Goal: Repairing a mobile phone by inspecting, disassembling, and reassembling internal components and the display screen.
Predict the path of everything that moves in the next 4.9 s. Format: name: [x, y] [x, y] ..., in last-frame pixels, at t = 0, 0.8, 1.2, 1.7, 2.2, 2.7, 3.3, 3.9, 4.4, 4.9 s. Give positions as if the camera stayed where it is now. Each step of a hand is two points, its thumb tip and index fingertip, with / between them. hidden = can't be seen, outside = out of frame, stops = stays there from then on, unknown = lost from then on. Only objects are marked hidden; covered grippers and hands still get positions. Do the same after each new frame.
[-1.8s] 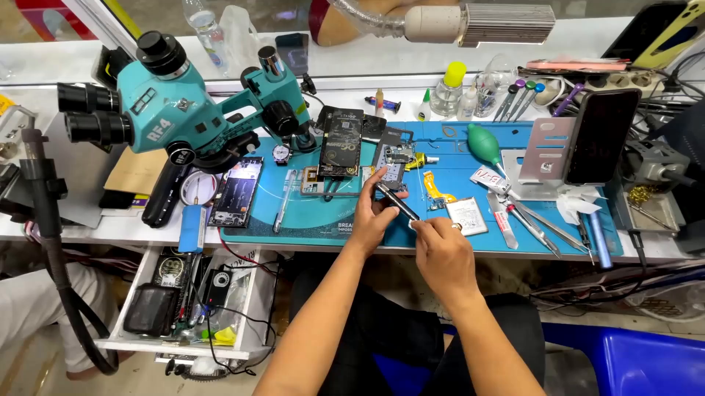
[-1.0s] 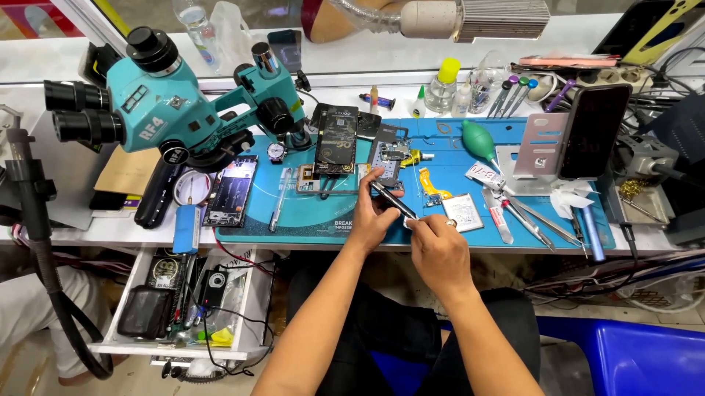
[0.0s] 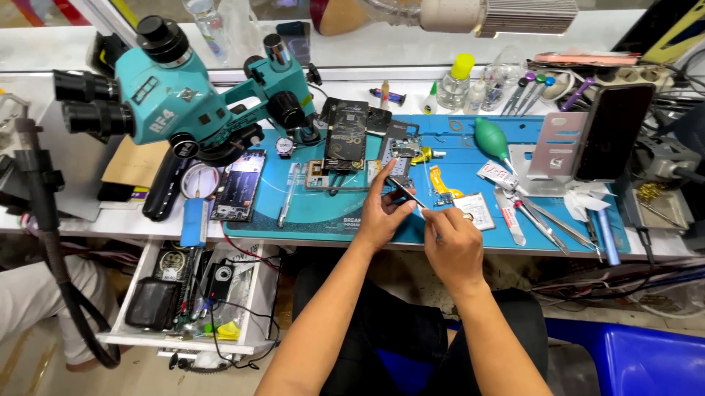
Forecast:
phone chassis frame: [409, 195] [407, 198] [415, 211] [412, 209] [412, 207] [412, 190] [414, 198] [395, 196] [393, 198] [444, 222]
copper-backed phone display panel: [410, 194] hidden hidden hidden hidden [414, 189] [414, 199] hidden hidden [444, 222]
thin flat pry tool: [423, 211] [402, 212] [401, 235] [396, 234] [394, 234] [426, 202] [444, 222] [439, 227] [439, 232] hidden
left hand: [414, 202]/[396, 162] [398, 187]/[404, 173] [395, 212]/[401, 178] [389, 214]/[397, 177] [384, 215]/[395, 178] [407, 205]/[390, 165] [415, 195]/[382, 162] [382, 185]/[363, 162] [373, 185]/[369, 163] [411, 194]/[427, 202]
right hand: [430, 217]/[425, 215] [411, 215]/[403, 211] [407, 237]/[400, 235] [399, 235]/[394, 233] [397, 235]/[394, 234] [426, 200]/[423, 201] [446, 223]/[441, 221] [443, 228]/[438, 229] [438, 229]/[436, 230] [466, 241]/[469, 245]

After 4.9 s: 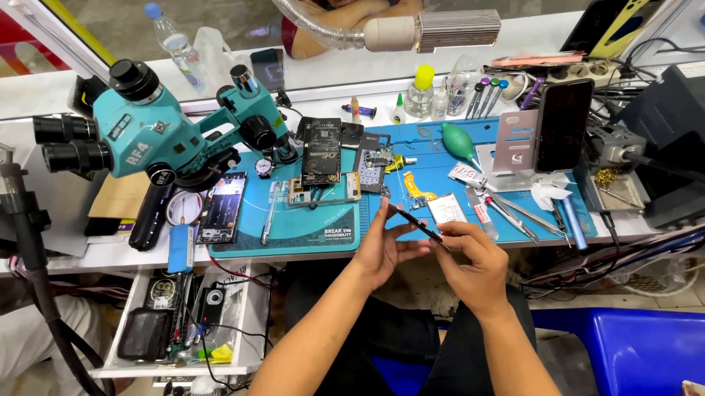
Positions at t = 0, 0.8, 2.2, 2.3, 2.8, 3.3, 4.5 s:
phone chassis frame: [415, 223] [408, 214] [424, 205] [426, 205] [424, 212] [416, 212] [414, 221]
copper-backed phone display panel: [415, 223] [408, 215] [422, 206] [425, 206] [423, 212] [415, 213] hidden
thin flat pry tool: hidden hidden [439, 237] [438, 238] [433, 238] [425, 238] [424, 246]
left hand: [382, 200]/[401, 206] [386, 214]/[391, 196] [434, 226]/[437, 208] [435, 226]/[436, 209] [436, 223]/[431, 212] [428, 224]/[424, 215] [417, 234]/[409, 226]
right hand: [435, 238]/[437, 241] [431, 228]/[431, 230] [440, 242]/[438, 240] [437, 239]/[435, 237] [434, 242]/[432, 242] [427, 242]/[424, 242] [432, 254]/[428, 249]

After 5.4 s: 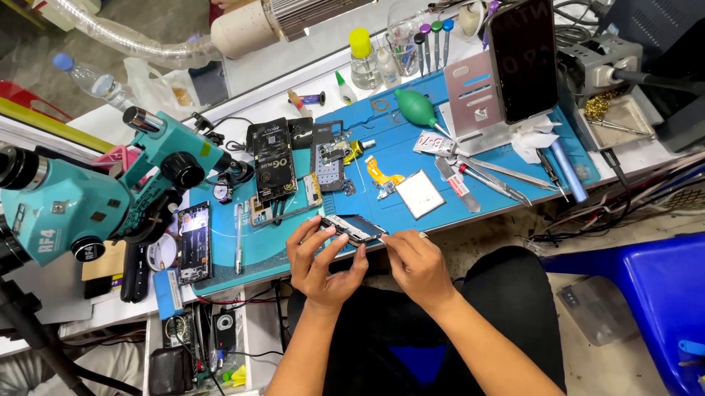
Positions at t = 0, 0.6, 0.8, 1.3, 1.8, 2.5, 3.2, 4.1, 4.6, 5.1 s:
phone chassis frame: [354, 229] [355, 230] [355, 230] [357, 231] [357, 232] [358, 233] [357, 233] [353, 226] [342, 220] [339, 212]
thin flat pry tool: [383, 239] [382, 242] [383, 242] [384, 242] [383, 246] [386, 243] [382, 247] [387, 250] [407, 234] [419, 234]
left hand: [360, 240]/[349, 236] [361, 241]/[348, 237] [361, 242]/[349, 238] [361, 244]/[349, 239] [361, 244]/[349, 240] [362, 246]/[351, 240] [360, 248]/[349, 240] [358, 237]/[345, 232] [320, 229]/[328, 207] [311, 218]/[340, 201]
right hand: [389, 241]/[382, 242] [386, 246]/[381, 246] [391, 245]/[385, 248] [391, 244]/[385, 249] [388, 248]/[384, 251] [389, 243]/[383, 248] [386, 248]/[379, 248] [402, 259]/[401, 264] [426, 244]/[427, 247] [427, 242]/[422, 225]

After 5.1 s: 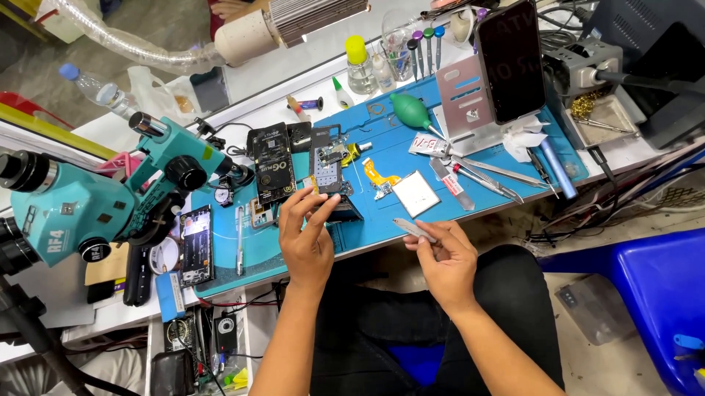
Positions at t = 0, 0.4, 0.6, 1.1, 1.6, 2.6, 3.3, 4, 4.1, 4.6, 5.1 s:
phone chassis frame: [336, 209] [336, 215] [340, 223] [339, 227] [339, 227] [356, 203] [358, 198] [358, 200] [358, 200] [357, 201] [341, 210]
copper-backed phone display panel: hidden hidden hidden hidden hidden [360, 205] [366, 200] [366, 201] [365, 202] [363, 202] [345, 211]
thin flat pry tool: [414, 230] [409, 236] [409, 236] [372, 236] [364, 238] [389, 223] [388, 215] [387, 216] [386, 215] [388, 216] [385, 223]
left hand: [309, 215]/[337, 197] [349, 214]/[340, 205] [348, 214]/[344, 215] [342, 230]/[341, 228] [343, 231]/[343, 229] [354, 199]/[359, 187] [343, 196]/[364, 171] [346, 197]/[364, 175] [346, 198]/[364, 175] [345, 198]/[364, 175] [336, 226]/[348, 211]
right hand: [422, 237]/[417, 221] [404, 237]/[408, 237] [403, 238]/[405, 229] [378, 240]/[375, 238] [371, 240]/[365, 240] [378, 221]/[374, 219] [377, 214]/[375, 210] [374, 215]/[373, 212] [374, 215]/[372, 212] [376, 213]/[374, 210] [376, 223]/[377, 222]

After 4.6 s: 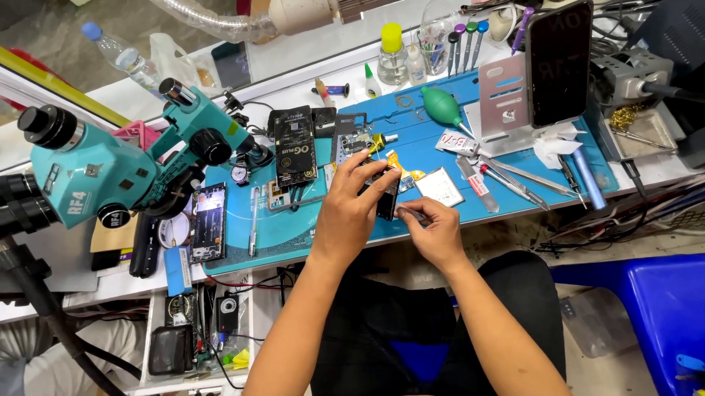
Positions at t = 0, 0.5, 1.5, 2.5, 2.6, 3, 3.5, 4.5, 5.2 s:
phone chassis frame: [387, 195] [372, 203] [362, 219] [398, 219] [399, 198] [369, 194] [357, 196] [359, 210] [358, 212]
copper-backed phone display panel: [393, 197] [377, 204] [365, 222] [373, 200] [374, 198] [376, 191] [386, 190] [385, 202] [385, 204]
thin flat pry tool: [412, 213] [409, 220] [425, 196] hidden hidden hidden hidden hidden hidden
left hand: [373, 191]/[399, 169] [364, 218]/[381, 204] [360, 233]/[372, 222] [433, 293]/[438, 288] [422, 268]/[434, 276] [379, 245]/[333, 173] [374, 241]/[333, 172] [372, 248]/[350, 178] [370, 254]/[351, 178]
right hand: [399, 209]/[398, 206] [399, 220]/[401, 219] [423, 198]/[422, 188] [414, 212]/[392, 205] [420, 196]/[399, 183] [380, 207]/[386, 175] [384, 205]/[388, 172] [384, 216]/[388, 178] [383, 220]/[387, 179]

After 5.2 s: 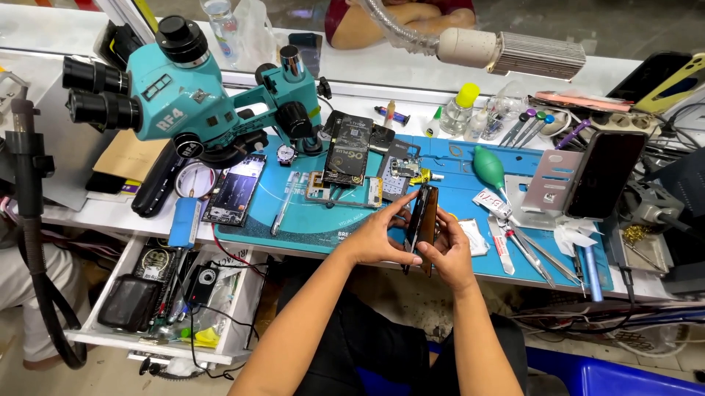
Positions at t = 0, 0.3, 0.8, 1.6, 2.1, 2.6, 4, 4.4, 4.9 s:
phone chassis frame: [414, 225] [414, 226] [415, 226] [413, 226] [407, 223] [405, 216] [396, 199] stops
copper-backed phone display panel: [427, 228] [429, 229] [429, 229] [435, 229] [444, 223] [446, 219] [460, 228] stops
left hand: [417, 266]/[415, 193] [417, 266]/[417, 195] [418, 264]/[420, 194] [410, 262]/[416, 192] [406, 258]/[414, 192] [403, 254]/[413, 191] [380, 208]/[403, 181] [382, 207]/[405, 181] [380, 200]/[403, 177]
right hand: [422, 242]/[436, 207] [429, 236]/[436, 206] [427, 240]/[435, 205] [431, 240]/[436, 204] [451, 229]/[438, 202] [465, 217]/[441, 196] [486, 229]/[453, 209] [485, 229]/[454, 207] [479, 223]/[447, 210]

